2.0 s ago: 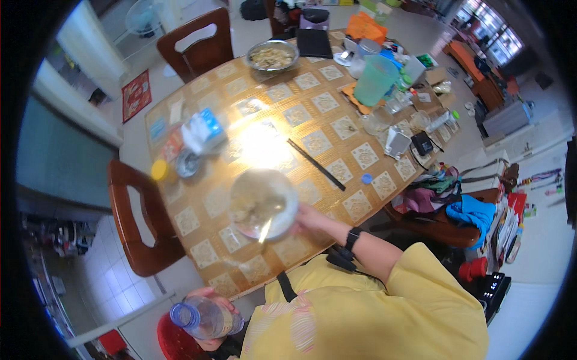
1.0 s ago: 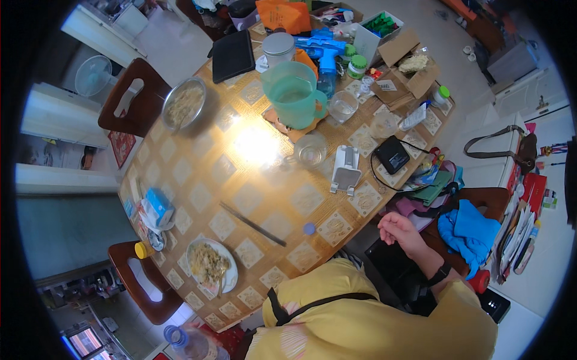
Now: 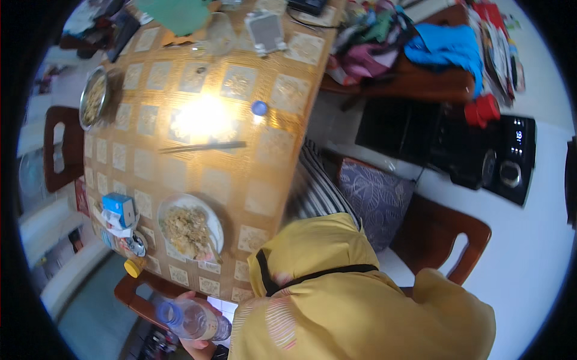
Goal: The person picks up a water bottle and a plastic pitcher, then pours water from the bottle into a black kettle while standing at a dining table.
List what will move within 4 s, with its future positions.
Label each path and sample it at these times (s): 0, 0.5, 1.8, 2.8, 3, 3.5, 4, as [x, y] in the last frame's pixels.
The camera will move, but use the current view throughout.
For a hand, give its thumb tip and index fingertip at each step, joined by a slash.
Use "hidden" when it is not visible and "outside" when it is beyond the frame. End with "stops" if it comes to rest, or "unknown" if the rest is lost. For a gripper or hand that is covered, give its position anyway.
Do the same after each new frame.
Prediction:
clear plastic water bottle: [195, 319] [206, 307] [237, 353] [195, 276] [229, 299] [186, 320] [224, 276]
green plastic pitcher: [176, 13] [176, 13] [190, 8] [178, 111] [200, 207] [215, 207] [220, 161]
left hand: [202, 343]/[171, 282] [220, 335]/[206, 275] outside/[209, 333] [238, 305]/[149, 215] [253, 321]/[222, 261] [210, 341]/[183, 298] [231, 287]/[217, 261]
right hand: [394, 285]/[393, 286] [404, 317]/[403, 320] outside [181, 7]/[172, 42] [196, 152]/[195, 173] [223, 183]/[217, 184] [235, 149]/[245, 155]

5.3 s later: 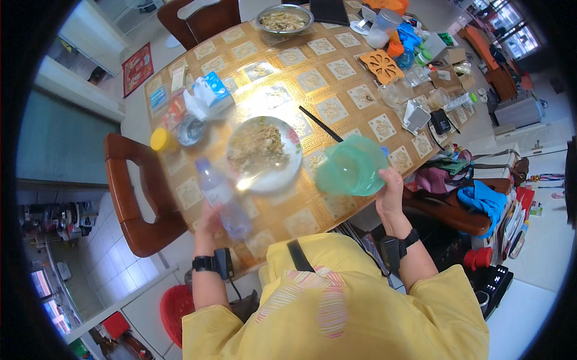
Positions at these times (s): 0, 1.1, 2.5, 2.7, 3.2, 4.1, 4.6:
clear plastic water bottle: [223, 200] [231, 197] [247, 233] [257, 223] [291, 219] [367, 177] [358, 179]
green plastic pitcher: [352, 167] [347, 183] [332, 177] [329, 173] [392, 169] [451, 167] [443, 162]
left hand: [219, 202]/[224, 185] [235, 201]/[232, 183] [225, 240]/[259, 222] [224, 237]/[270, 210] [301, 251]/[288, 199] [366, 204]/[358, 159] [355, 202]/[344, 161]
right hand: [382, 169]/[379, 174] [309, 127]/[305, 122] [366, 187]/[369, 187] [353, 178]/[362, 188] [426, 171]/[427, 182] [483, 151]/[490, 166] [475, 143]/[485, 161]

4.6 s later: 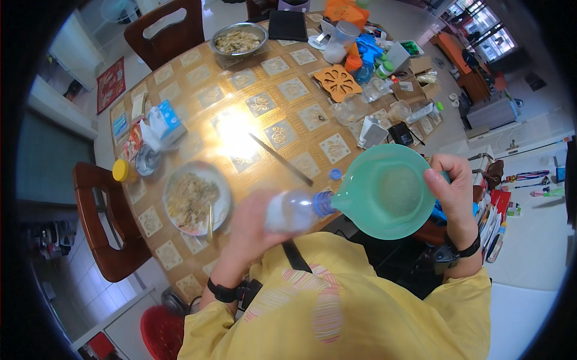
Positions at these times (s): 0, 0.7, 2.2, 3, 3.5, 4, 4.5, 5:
clear plastic water bottle: [298, 211] [292, 206] [298, 182] [269, 192] [261, 165] [312, 190] [261, 186] [269, 188]
green plastic pitcher: [386, 192] hidden [373, 144] [321, 129] [327, 127] stops
left hand: [297, 233]/[280, 194] [291, 230]/[273, 191] [301, 208]/[281, 170] [290, 204]/[262, 177] [266, 174]/[259, 149] [318, 211]/[313, 177] [265, 205]/[257, 174] [277, 205]/[265, 175]

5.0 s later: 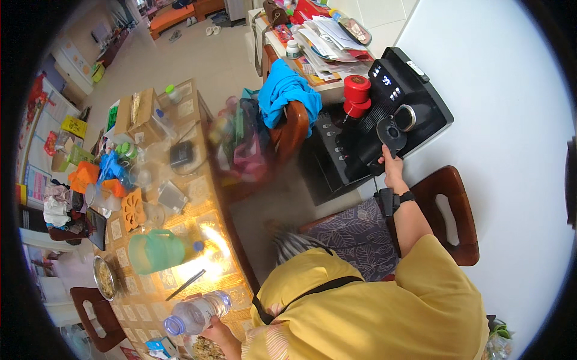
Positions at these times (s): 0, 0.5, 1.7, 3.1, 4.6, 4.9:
clear plastic water bottle: [197, 314] [198, 310] [197, 311] [189, 325] [213, 338] [216, 335]
black electric kettle: [382, 144] [382, 142] [354, 153] [165, 265] [167, 214] [166, 213]
left hand: [209, 314]/[188, 312] [210, 310]/[186, 308] [211, 308]/[186, 304] [202, 323]/[179, 327] [222, 332]/[203, 337] [225, 328]/[205, 335]
right hand: [383, 146]/[383, 153] [380, 145]/[379, 151] [368, 169]/[368, 170] [166, 269]/[172, 254] [148, 204]/[157, 198] [147, 204]/[156, 196]

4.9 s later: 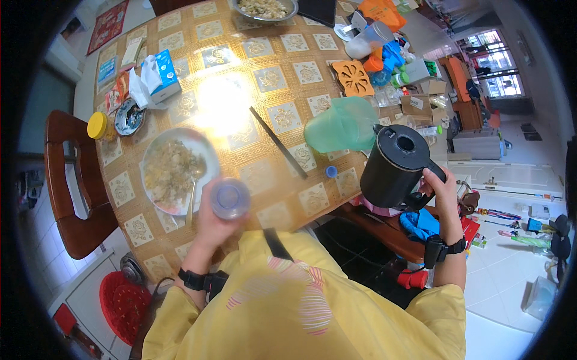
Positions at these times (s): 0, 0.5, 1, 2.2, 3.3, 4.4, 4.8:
clear plastic water bottle: [230, 200] [230, 197] [235, 209] [235, 211] [233, 210] [268, 171] [277, 165]
left hand: [247, 215]/[223, 179] [247, 210]/[223, 178] [249, 218]/[230, 186] [251, 214]/[239, 195] [250, 215]/[233, 188] [275, 194]/[259, 153] [273, 187]/[255, 143]
right hand: [425, 170]/[426, 179] [426, 167]/[427, 178] [426, 162]/[429, 175] [426, 148]/[431, 163] [427, 150]/[432, 165] [444, 184]/[436, 191] [460, 203]/[444, 187]

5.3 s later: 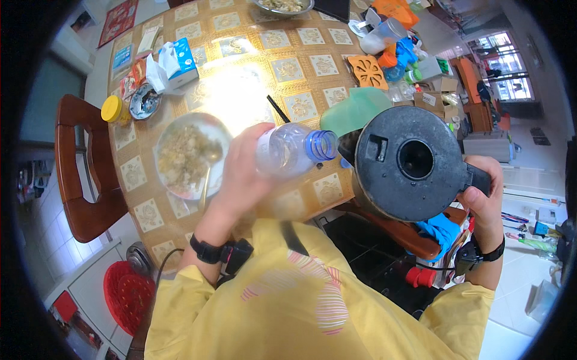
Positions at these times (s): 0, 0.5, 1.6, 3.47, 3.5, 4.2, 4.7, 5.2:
clear plastic water bottle: [294, 149] [292, 148] hidden [290, 143] [290, 143] [291, 141] [293, 144] [276, 147]
black electric kettle: [408, 164] [405, 156] [403, 146] [399, 139] [399, 139] [399, 137] [400, 140] [385, 157]
right hand: [462, 194]/[464, 169] [463, 184]/[467, 156] [463, 173]/[471, 137] [460, 174]/[472, 127] [459, 174]/[472, 127] [461, 170]/[472, 122] [457, 171]/[469, 125] [424, 188]/[423, 187]

